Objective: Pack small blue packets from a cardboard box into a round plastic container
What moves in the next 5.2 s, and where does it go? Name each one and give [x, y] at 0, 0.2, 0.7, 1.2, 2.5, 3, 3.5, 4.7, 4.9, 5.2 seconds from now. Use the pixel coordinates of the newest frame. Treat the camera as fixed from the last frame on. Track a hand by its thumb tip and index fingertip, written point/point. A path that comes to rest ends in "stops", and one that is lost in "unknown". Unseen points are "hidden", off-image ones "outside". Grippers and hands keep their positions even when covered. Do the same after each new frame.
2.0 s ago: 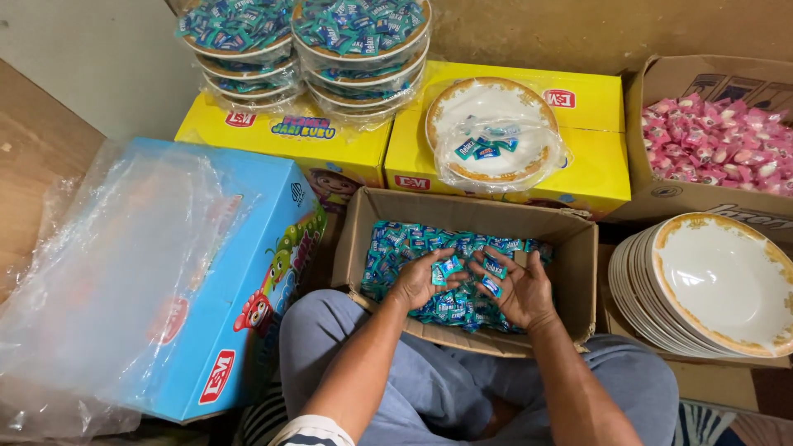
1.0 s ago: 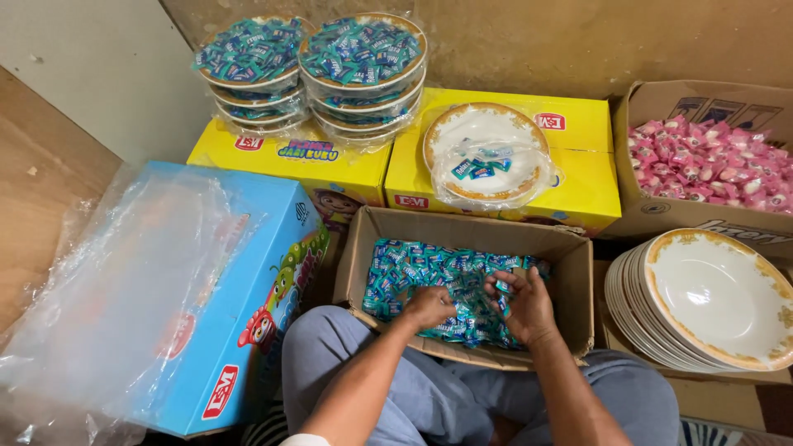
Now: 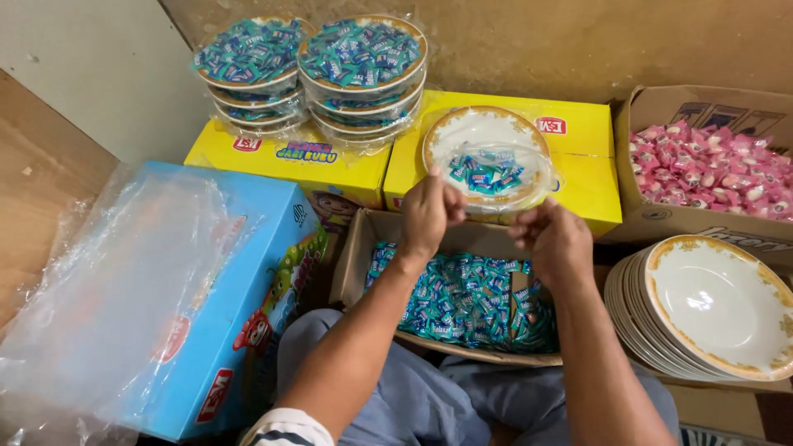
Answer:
handful of small blue packets: hidden hidden hidden [443, 304] [431, 300] [432, 293] [434, 283] hidden hidden hidden
handful of small blue packets: hidden hidden hidden [491, 302] hidden [485, 319] [500, 293] hidden hidden hidden
left hand: [436, 171]/[460, 201] [425, 240]/[428, 253] [438, 331]/[446, 326] [447, 304]/[442, 303] [438, 303]/[434, 301] [421, 322]/[421, 328] [428, 274]/[433, 275] [441, 151]/[467, 158] [389, 205]/[410, 221] [437, 311]/[429, 283]
right hand: [547, 203]/[517, 215] [500, 270]/[492, 279] [474, 336]/[471, 333] [486, 305]/[478, 297] [480, 333]/[484, 322] [484, 320]/[486, 325] [534, 267]/[501, 279] [558, 166]/[525, 168] [555, 226]/[532, 238] [470, 310]/[477, 284]

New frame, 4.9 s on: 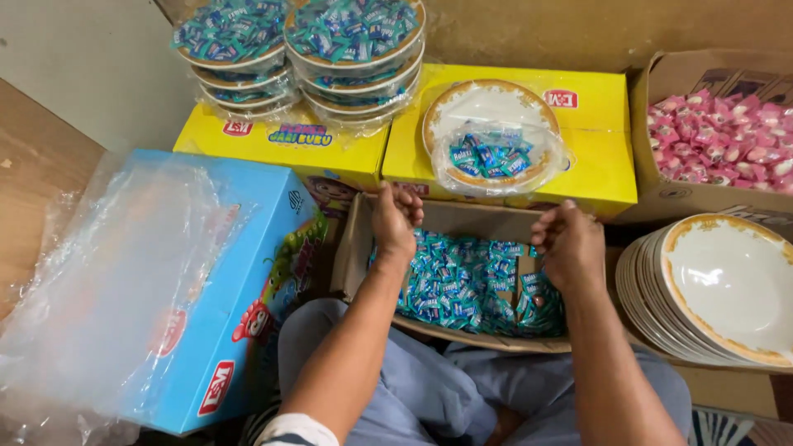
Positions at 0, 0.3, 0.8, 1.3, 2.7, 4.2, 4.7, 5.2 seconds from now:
handful of small blue packets: hidden hidden [480, 270] [487, 262] [489, 285] hidden hidden hidden
left hand: [388, 184]/[411, 200] [440, 291]/[433, 262] [441, 273]/[448, 265] [446, 258]/[440, 244] [430, 239]/[438, 237] [420, 172]/[442, 193] [425, 315]/[420, 310] [447, 268]/[444, 257]
right hand: [566, 202]/[541, 216] [475, 289]/[482, 262] [486, 278]/[479, 265] [494, 265]/[489, 246] [488, 286]/[483, 284] [555, 186]/[524, 204] [471, 328]/[475, 308] [482, 283]/[478, 267]

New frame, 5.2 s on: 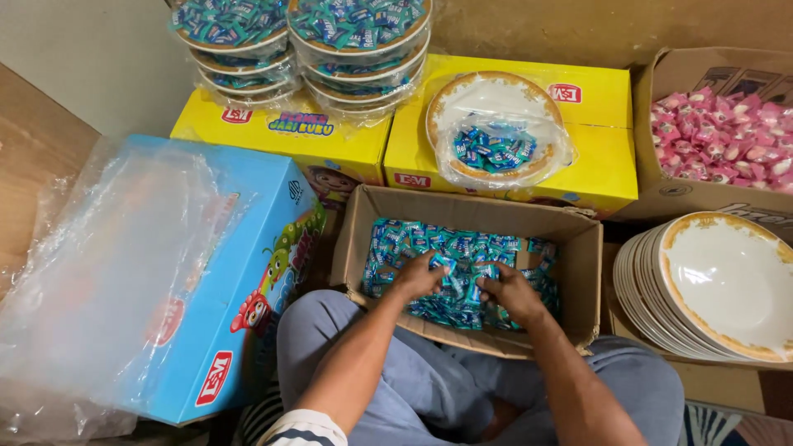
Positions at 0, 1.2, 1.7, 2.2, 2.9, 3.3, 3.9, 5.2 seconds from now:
handful of small blue packets: [441, 261] [439, 255] [457, 225] [490, 138] hidden hidden hidden hidden
handful of small blue packets: [487, 271] [498, 267] [521, 239] [518, 148] hidden hidden hidden hidden
handful of small blue packets: hidden hidden hidden hidden hidden [467, 299] [482, 269] [493, 266]
left hand: [445, 267]/[442, 256] [431, 240]/[447, 235] [444, 198]/[457, 202] [488, 84]/[480, 98] [427, 296]/[418, 286] [438, 303]/[441, 301] [434, 242]/[440, 251] [421, 311]/[418, 305]
right hand: [480, 283]/[477, 266] [538, 243]/[489, 249] [563, 214]/[517, 219] [562, 83]/[542, 111] [486, 308]/[491, 302] [469, 311]/[467, 302] [478, 278]/[476, 263] [512, 248]/[481, 256]

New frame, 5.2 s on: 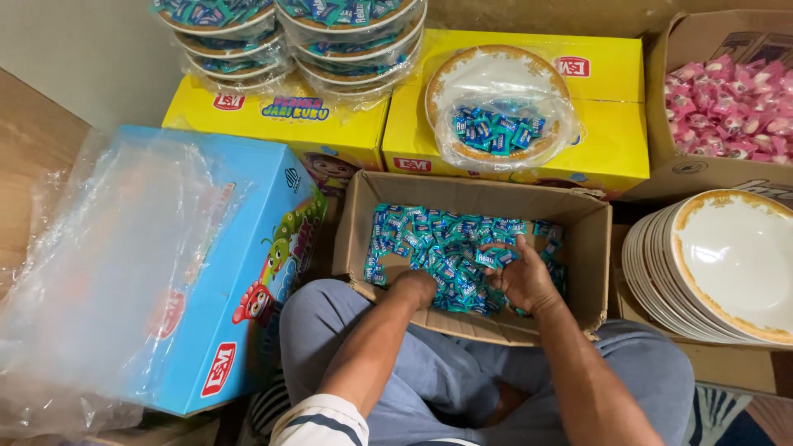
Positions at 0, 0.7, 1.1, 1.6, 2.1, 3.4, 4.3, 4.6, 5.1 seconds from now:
handful of small blue packets: hidden [471, 190] [508, 110] hidden hidden hidden hidden hidden hidden
handful of small blue packets: [498, 255] [532, 207] [530, 130] hidden hidden hidden hidden hidden hidden
handful of small blue packets: hidden hidden hidden hidden hidden [464, 264] [441, 253] [452, 247] [486, 124]
handful of small blue packets: hidden hidden hidden hidden hidden [491, 277] [492, 294] [510, 286] [517, 143]
left hand: [425, 300]/[422, 294] [466, 169]/[474, 175] [542, 98]/[514, 107] [437, 230]/[429, 236] [445, 310]/[441, 302] [460, 267]/[457, 257] [444, 238]/[453, 235] [445, 219]/[461, 228] [473, 88]/[484, 98]
right hand: [518, 236]/[486, 245] [573, 186]/[526, 190] [572, 80]/[548, 102] [506, 241]/[504, 247] [469, 316]/[470, 302] [514, 238]/[472, 246] [477, 279]/[478, 280] [501, 254]/[494, 264] [571, 98]/[529, 112]

